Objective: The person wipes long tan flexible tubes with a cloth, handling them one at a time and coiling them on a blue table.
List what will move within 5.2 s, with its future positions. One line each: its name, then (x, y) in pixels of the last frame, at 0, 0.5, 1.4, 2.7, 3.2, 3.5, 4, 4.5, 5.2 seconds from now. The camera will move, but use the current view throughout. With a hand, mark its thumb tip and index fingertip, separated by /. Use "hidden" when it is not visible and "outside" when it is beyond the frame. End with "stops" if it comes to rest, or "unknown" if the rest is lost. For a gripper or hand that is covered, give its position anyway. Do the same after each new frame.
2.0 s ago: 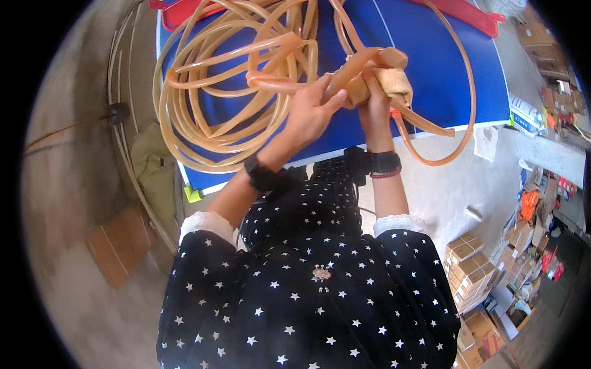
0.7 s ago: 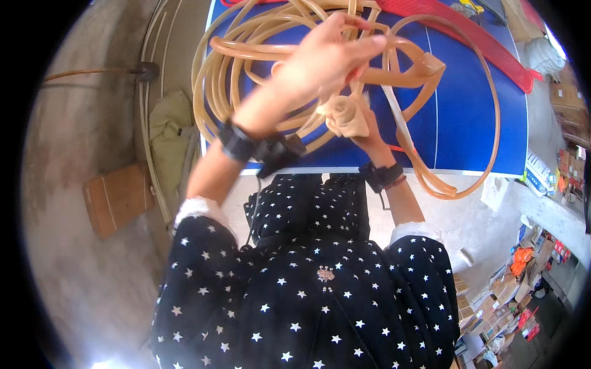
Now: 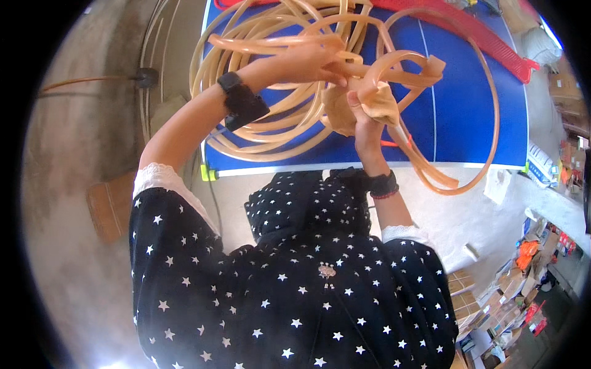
long tan flexible tube with white tip: (349, 68) (344, 50) (363, 53) (328, 38) (342, 42) (338, 65) (303, 68) (325, 59) (319, 79)
pale yellow cloth: (362, 107) (388, 100) (359, 80) (350, 71) (330, 132) (311, 110) (348, 94) (351, 112) (388, 77)
left hand: (344, 91)/(344, 73) outside/(380, 5) (387, 9)/outside unknown
right hand: (346, 97)/(363, 85) (376, 98)/(383, 88) (327, 68)/(343, 49) (330, 81)/(343, 67) (355, 114)/(333, 111) (364, 79)/(327, 70) (355, 65)/(353, 57) (364, 94)/(353, 91) (387, 61)/(379, 71)

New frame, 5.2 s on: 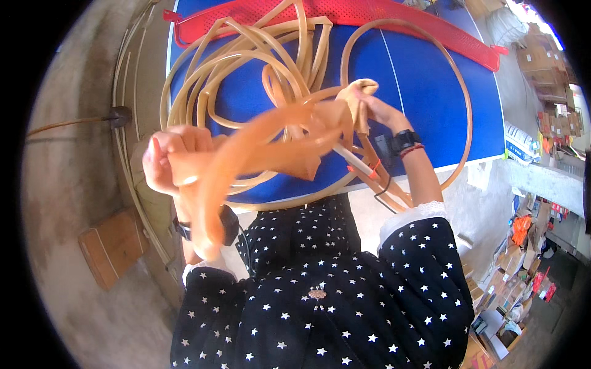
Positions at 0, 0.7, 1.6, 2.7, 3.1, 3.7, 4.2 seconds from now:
long tan flexible tube with white tip: (286, 125) (278, 117) (264, 105) (256, 81) (193, 85) (201, 90) (217, 131)
pale yellow cloth: (356, 101) (346, 86) (325, 49) (299, 137) (289, 82) (343, 67) (290, 82)
left hand: (144, 146)/(176, 171) (268, 200)/(262, 193) (247, 127)/(244, 109) (152, 118)/(122, 109) (190, 104)/(174, 85) (192, 110)/(185, 100) (198, 93)/(178, 51)
right hand: (353, 86)/(347, 95) (338, 100)/(338, 89) (325, 42)/(314, 34) (298, 136)/(295, 130) (355, 38)/(300, 47) (365, 11)/(303, 29) (305, 17)/(252, 63)

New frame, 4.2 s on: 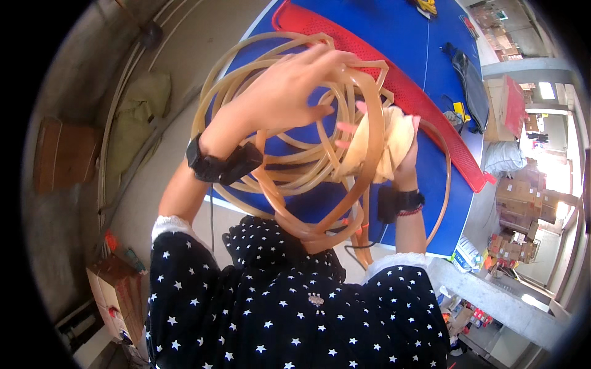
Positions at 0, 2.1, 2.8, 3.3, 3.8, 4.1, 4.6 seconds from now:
long tan flexible tube with white tip: (323, 143) (324, 173) (333, 181) (342, 168) (367, 158) (375, 154) (355, 171)
pale yellow cloth: (380, 143) (407, 192) (374, 186) (359, 193) (437, 177) (502, 174) (422, 176)
left hand: (324, 98)/(354, 59) (330, 194)/(319, 183) (324, 191)/(318, 182) (335, 171)/(330, 171) (356, 160)/(349, 157) (347, 152)/(342, 149) (318, 171)/(324, 157)
right hand: (425, 115)/(360, 105) (426, 193)/(391, 168) (360, 200)/(366, 174) (340, 202)/(348, 179) (430, 172)/(441, 166) (476, 163)/(490, 158) (414, 165)/(430, 153)

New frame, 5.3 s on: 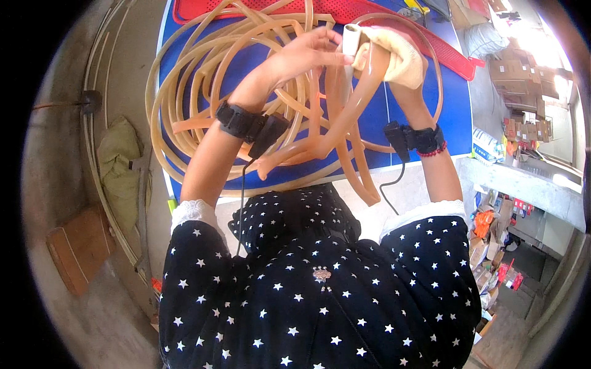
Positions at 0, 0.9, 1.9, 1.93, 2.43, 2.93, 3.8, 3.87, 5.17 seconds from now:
long tan flexible tube with white tip: (314, 106) (318, 109) (300, 121) (301, 121) (337, 155) (327, 160) (340, 84) (338, 83) (364, 109)
pale yellow cloth: (395, 56) (356, 60) (315, 99) (315, 100) (371, 116) (390, 156) (488, 73) (482, 67) (403, 140)
left hand: (352, 58)/(347, 49) (316, 81)/(303, 76) (324, 144)/(298, 119) (324, 146)/(299, 122) (360, 235)/(343, 184) (353, 246)/(343, 214) (358, 63)/(348, 59) (354, 67)/(343, 64) (367, 108)/(370, 101)
right hand: (367, 54)/(375, 31) (326, 79)/(326, 36) (283, 120)/(287, 87) (283, 122)/(287, 89) (344, 128)/(359, 104) (376, 150)/(391, 140) (494, 74)/(503, 64) (487, 68)/(492, 55) (369, 143)/(385, 110)

